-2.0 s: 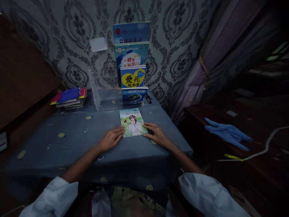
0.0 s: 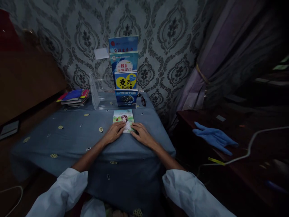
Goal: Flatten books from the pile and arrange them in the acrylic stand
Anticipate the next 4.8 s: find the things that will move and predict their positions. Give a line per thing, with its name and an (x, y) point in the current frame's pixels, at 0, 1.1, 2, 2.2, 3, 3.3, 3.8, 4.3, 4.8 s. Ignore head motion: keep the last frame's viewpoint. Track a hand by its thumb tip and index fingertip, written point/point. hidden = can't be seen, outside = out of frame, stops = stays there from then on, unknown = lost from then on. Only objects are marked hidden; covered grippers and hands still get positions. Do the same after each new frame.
left hand: (124, 128)/(127, 125) (119, 118)/(120, 113) (123, 117)/(125, 112) (128, 116)/(130, 112) (133, 124)/(136, 118) (132, 132)/(138, 130) (125, 121)/(128, 117) (120, 128)/(123, 120) (120, 119)/(120, 113)
right hand: (131, 132)/(128, 127) (128, 113)/(127, 110) (128, 122)/(128, 116) (128, 125)/(128, 117) unknown

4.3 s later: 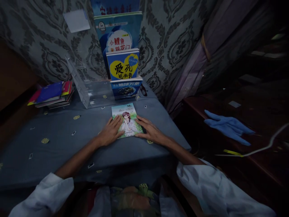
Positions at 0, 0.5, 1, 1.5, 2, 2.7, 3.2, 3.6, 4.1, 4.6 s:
green book with girl illustration: (126, 121) (126, 121) (127, 121) (129, 121) (127, 79) (124, 84) (125, 87) stops
left hand: (125, 131)/(125, 119) (122, 120)/(119, 111) (114, 113)/(115, 112) (123, 119)/(122, 114) (116, 83)/(116, 77) (114, 86)/(113, 81) (115, 89)/(114, 87) (116, 91)/(114, 89) stops
right hand: (135, 136)/(133, 120) (128, 128)/(127, 117) (126, 129)/(127, 117) (136, 120)/(137, 112) (139, 79)/(139, 78) (137, 84)/(137, 84) (137, 90)/(136, 87) (137, 88)/(135, 83) stops

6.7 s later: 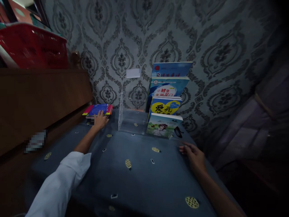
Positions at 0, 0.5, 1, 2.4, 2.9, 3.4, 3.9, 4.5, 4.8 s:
blue booklet with white lettering: (98, 110) (103, 120) (141, 161) (162, 169) stops
left hand: (108, 119)/(107, 118) (114, 132)/(112, 132) (155, 190)/(159, 188) (163, 159)/(162, 148) (146, 156)/(146, 146) (144, 178)/(150, 169) (176, 186)/(177, 170) outside/(181, 193) (157, 171)/(159, 156)
right hand: (181, 145)/(182, 143) (179, 146)/(180, 144) (177, 147)/(177, 145) (166, 154)/(160, 147) (165, 155)/(160, 148) (165, 155)/(159, 148) (167, 150)/(161, 147) (166, 152)/(160, 148) (165, 154)/(160, 148)

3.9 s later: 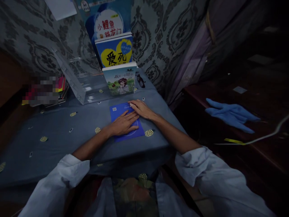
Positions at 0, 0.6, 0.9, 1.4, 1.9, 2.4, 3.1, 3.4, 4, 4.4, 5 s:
blue booklet with white lettering: (126, 121) (126, 121) (126, 121) (126, 121) (129, 122) (120, 107) (118, 116) (120, 117) (121, 119) (118, 124) (118, 123)
left hand: (139, 128)/(141, 116) (134, 150)/(141, 131) (125, 124)/(126, 112) (122, 114)/(116, 106) (115, 107)/(112, 105) (122, 122)/(130, 118) (139, 126)/(137, 120) (122, 110)/(122, 104) (111, 119)/(108, 112) (112, 116)/(113, 108) (123, 131)/(123, 118)
right hand: (130, 104)/(126, 103) (130, 106)/(126, 104) (130, 108)/(126, 104) (126, 116)/(125, 106) (128, 112)/(128, 97) (132, 100)/(133, 99) (133, 108)/(131, 107) (133, 108)/(130, 107) (132, 111)/(130, 109) (130, 122)/(130, 124) (119, 110)/(114, 106)

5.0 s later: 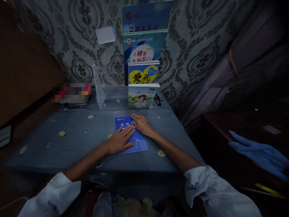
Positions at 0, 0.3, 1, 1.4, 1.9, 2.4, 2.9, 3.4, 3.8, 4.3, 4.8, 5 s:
blue booklet with white lettering: (130, 134) (130, 134) (130, 136) (131, 134) (135, 127) (139, 104) (143, 91) (143, 98) (142, 96) stops
left hand: (134, 144)/(136, 130) (139, 170)/(144, 151) (126, 128)/(122, 119) (124, 117)/(123, 113) (123, 107)/(117, 101) (132, 110)/(132, 106) (131, 95)/(132, 91) (131, 98)/(130, 97) stops
right hand: (133, 121)/(129, 117) (133, 121)/(132, 116) (135, 123)/(134, 114) (135, 121)/(136, 120) (141, 118)/(143, 122) (150, 104)/(148, 107) (155, 91)/(152, 94) (151, 98)/(151, 101) (154, 97)/(153, 93) (153, 96)/(151, 91) stops

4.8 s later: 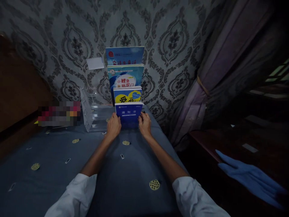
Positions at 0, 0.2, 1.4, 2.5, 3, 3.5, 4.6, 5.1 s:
brown booklet with white strip: (59, 114) (59, 114) (59, 114) (59, 114) (59, 114) (59, 114) (52, 119) (60, 152)
left hand: (119, 117)/(119, 116) (119, 118)/(119, 116) (118, 118)/(118, 117) (118, 118)/(118, 117) (118, 119)/(118, 117) (81, 121)/(83, 116) (53, 126)/(56, 125) (55, 169)/(61, 163)
right hand: (140, 116)/(137, 112) (140, 116)/(137, 111) (140, 124)/(138, 117) (139, 126)/(138, 118) (138, 129)/(138, 121) (131, 141)/(127, 138) (129, 141)/(126, 141) (129, 142)/(125, 142)

